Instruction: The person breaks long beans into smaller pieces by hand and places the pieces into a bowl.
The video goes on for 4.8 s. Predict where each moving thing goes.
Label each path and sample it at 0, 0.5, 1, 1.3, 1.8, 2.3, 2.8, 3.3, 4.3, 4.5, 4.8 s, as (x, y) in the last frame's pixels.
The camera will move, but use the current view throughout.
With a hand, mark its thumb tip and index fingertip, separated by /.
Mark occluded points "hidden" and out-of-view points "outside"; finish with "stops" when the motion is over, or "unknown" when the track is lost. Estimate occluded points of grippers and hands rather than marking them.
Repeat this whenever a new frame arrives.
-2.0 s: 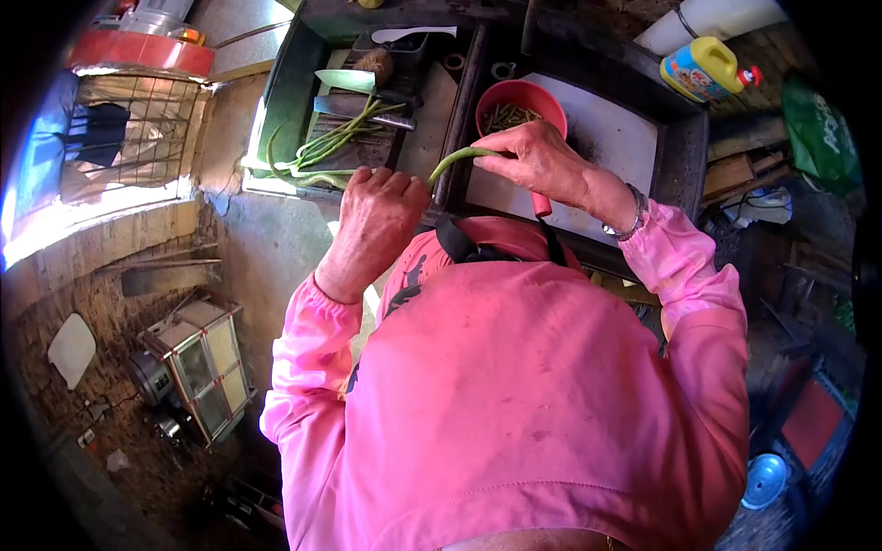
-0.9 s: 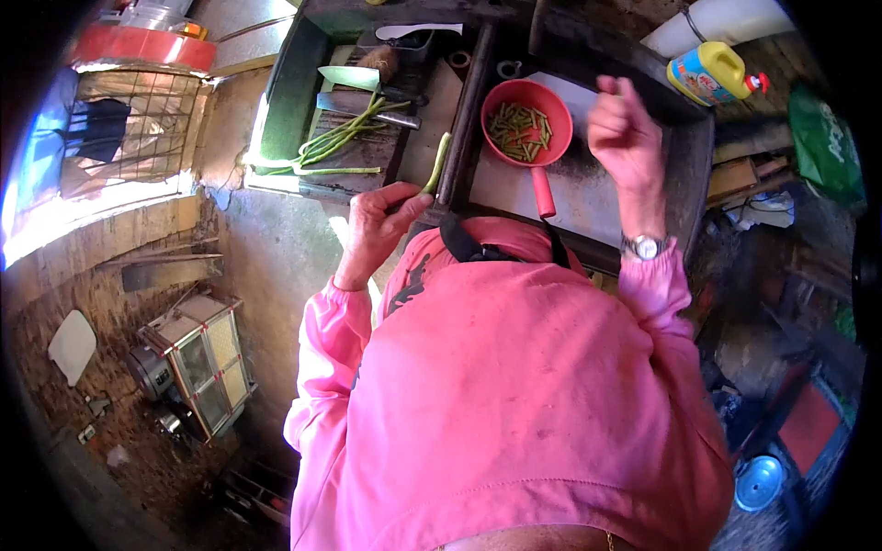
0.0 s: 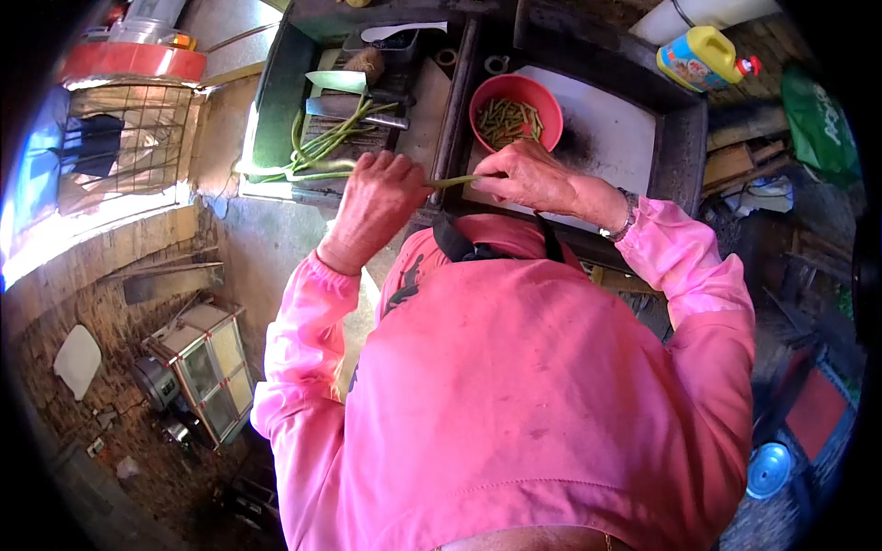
long green bean: (430, 185) (406, 184) (376, 189) (393, 157) (439, 188) (413, 188) (442, 183) (449, 159) (443, 174) (454, 157) (469, 146)
left hand: (428, 192)/(415, 187) (411, 197)/(401, 197) (453, 199)/(443, 193) (464, 188)/(455, 182) (429, 201)/(418, 201) (408, 204)/(395, 208) (428, 198)/(422, 190) (440, 179)/(431, 180) (432, 187)/(425, 183) (446, 175)/(441, 183) (464, 165)/(461, 181)
right hand: (479, 187)/(484, 187) (604, 62)/(579, 64) (517, 119)/(506, 108) (501, 189)/(497, 171) (504, 188)/(510, 202) (548, 129)/(553, 137) (481, 171)/(473, 143) (471, 151)/(485, 154) (478, 184)/(479, 191) (496, 140)/(477, 158) (529, 108)/(510, 108)

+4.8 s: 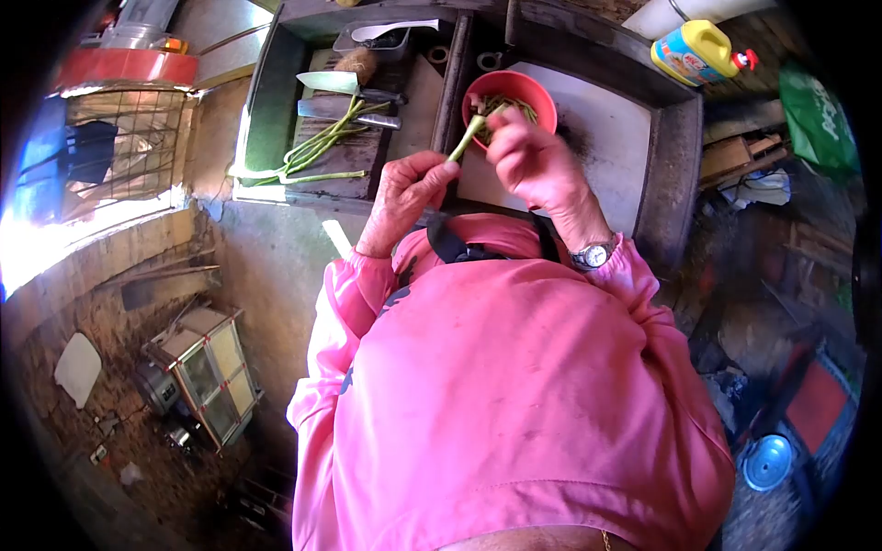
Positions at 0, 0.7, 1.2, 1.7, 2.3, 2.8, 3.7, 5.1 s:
long green bean: (460, 147) (443, 175) (437, 165) (438, 164) (441, 154) (435, 169) (442, 152) hidden
left hand: (456, 166)/(453, 182) (437, 199)/(440, 191) (425, 176)/(427, 173) (434, 177)/(431, 180) (435, 161)/(442, 163) (428, 172)/(439, 183) (440, 150)/(447, 154) (324, 189)/(326, 179)
right hand: (522, 107)/(502, 108) (495, 115)/(493, 98) (476, 170)/(492, 171) (503, 114)/(513, 129) (465, 161)/(466, 150) (559, 82)/(517, 95) (442, 175)/(449, 181) (502, 147)/(503, 141)

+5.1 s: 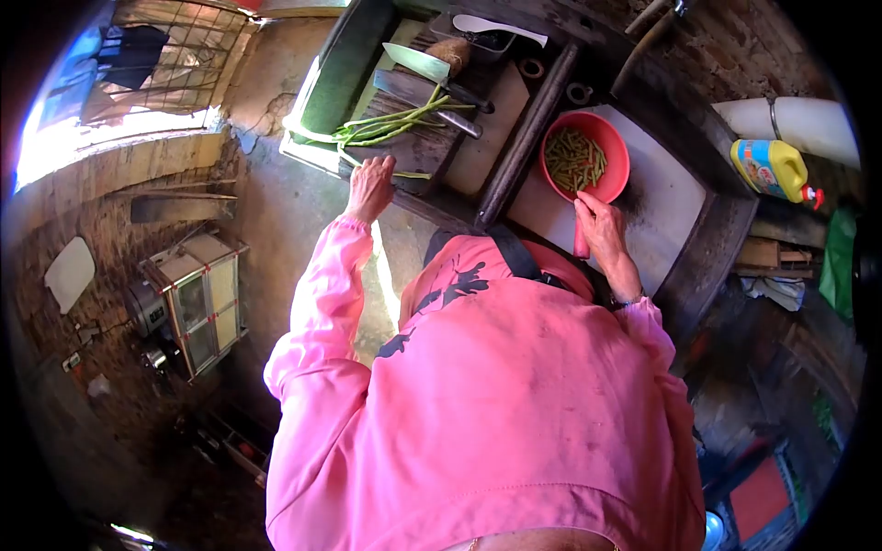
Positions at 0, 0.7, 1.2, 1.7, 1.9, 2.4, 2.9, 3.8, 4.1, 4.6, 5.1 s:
long green bean: (356, 163) (352, 183) (209, 230) (467, 215) (513, 220) (523, 242) (524, 248) (502, 230) (448, 210) (461, 217) (485, 248)
left hand: (384, 176)/(389, 166) (342, 219)/(341, 210) (134, 286)/(117, 273) (471, 228)/(493, 220) (502, 245)/(522, 238) (513, 250)/(522, 233) (510, 256)/(522, 241) (483, 242)/(478, 236) (451, 229)/(445, 236) (459, 237)/(459, 237) (484, 264)/(489, 252)
right hand: (577, 202)/(579, 194) (571, 218)/(572, 207) (569, 230)/(569, 220) (573, 223)/(558, 206) (604, 224)/(587, 192) (578, 261)/(570, 224) (574, 268)/(573, 224) (580, 225)/(574, 236) (670, 175)/(651, 174) (595, 169)/(590, 155) (543, 236)/(534, 238)

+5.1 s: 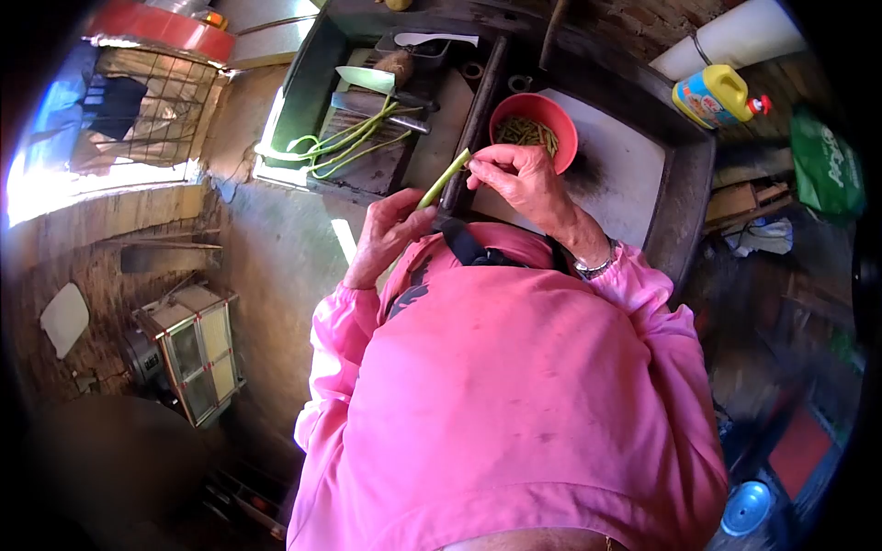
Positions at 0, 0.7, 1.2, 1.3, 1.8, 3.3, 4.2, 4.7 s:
long green bean: (430, 196) (413, 183) (255, 210) (230, 216) (192, 234) (389, 161) (376, 206) (374, 215)
left hand: (431, 211)/(436, 203) (414, 187)/(418, 178) (231, 181)/(245, 169) (202, 187)/(215, 172) (166, 207)/(180, 193) (386, 186)/(391, 186) (369, 223)/(371, 219) (368, 229)/(367, 223)
right hand: (475, 163)/(471, 173) (425, 203)/(422, 211) (372, 226)/(376, 227) (381, 221)/(388, 222) (402, 234)/(403, 227) (455, 98)/(445, 89) (415, 189)/(419, 211) (524, 120)/(533, 108)

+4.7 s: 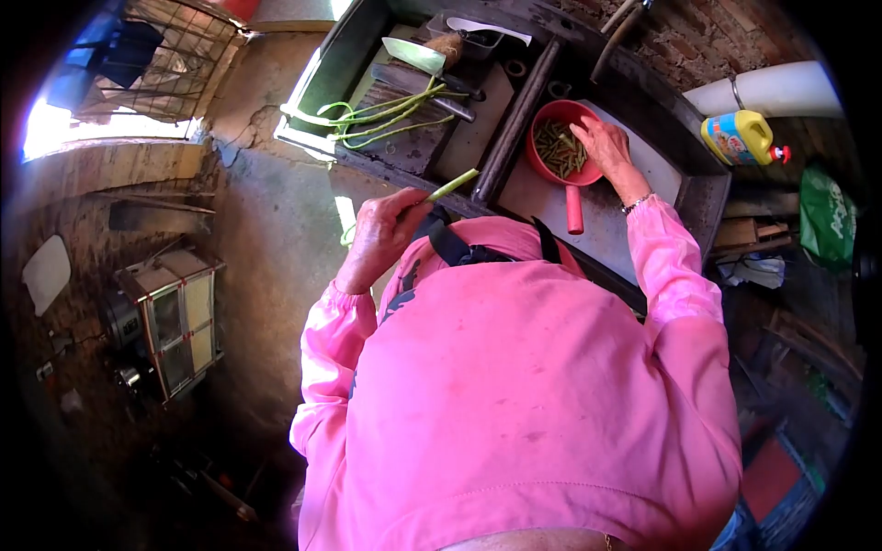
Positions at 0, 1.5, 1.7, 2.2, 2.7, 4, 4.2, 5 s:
long green bean: (436, 194) (456, 194) (463, 196) (461, 183) (472, 182) (449, 186) (451, 185) (381, 179)
left hand: (427, 208)/(425, 202) (450, 204)/(448, 198) (462, 204)/(458, 196) (450, 198)/(446, 192) (460, 200)/(455, 193) (441, 206)/(443, 201) (446, 201)/(447, 195) (344, 105)/(364, 104)
right hand: (575, 127)/(584, 118) (526, 143)/(522, 127) (493, 204)/(482, 186) (510, 169)/(500, 182) (520, 162)/(510, 173) (487, 163)/(482, 156) (481, 167)/(477, 164) (481, 198)/(483, 199)

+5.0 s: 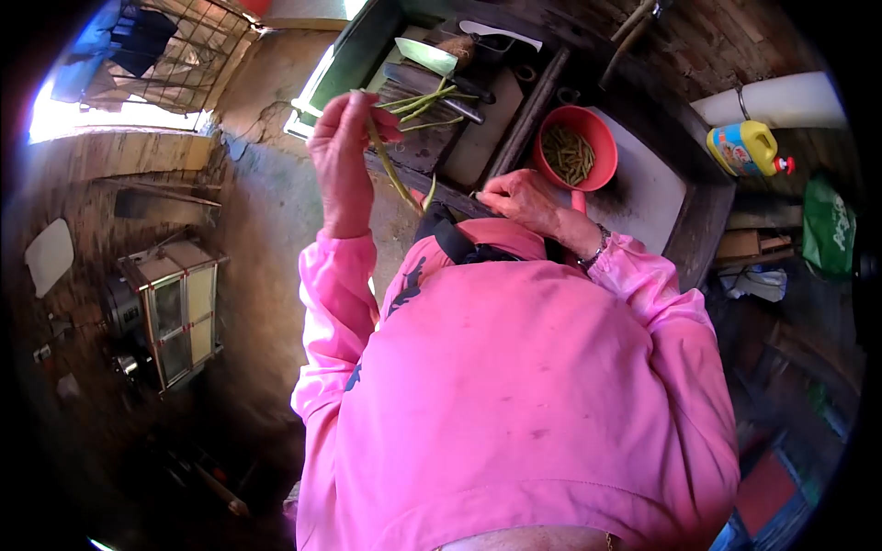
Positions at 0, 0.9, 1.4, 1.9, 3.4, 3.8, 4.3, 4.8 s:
long green bean: (391, 172) (441, 159) (442, 144) (444, 163) (468, 182) (446, 187) (442, 171) (418, 193)
left hand: (359, 98)/(378, 98) (444, 140)/(446, 132) (434, 160)/(435, 149) (433, 170)/(434, 155) (459, 192)/(457, 194) (449, 193)/(449, 183) (428, 180)/(428, 173) (427, 197)/(428, 201)
right hand: (488, 198)/(490, 199) (443, 179)/(444, 174) (516, 113)/(503, 113) (480, 180)/(483, 178) (497, 172)/(488, 151) (481, 192)/(485, 201) (488, 180)/(488, 200) (590, 120)/(577, 122)

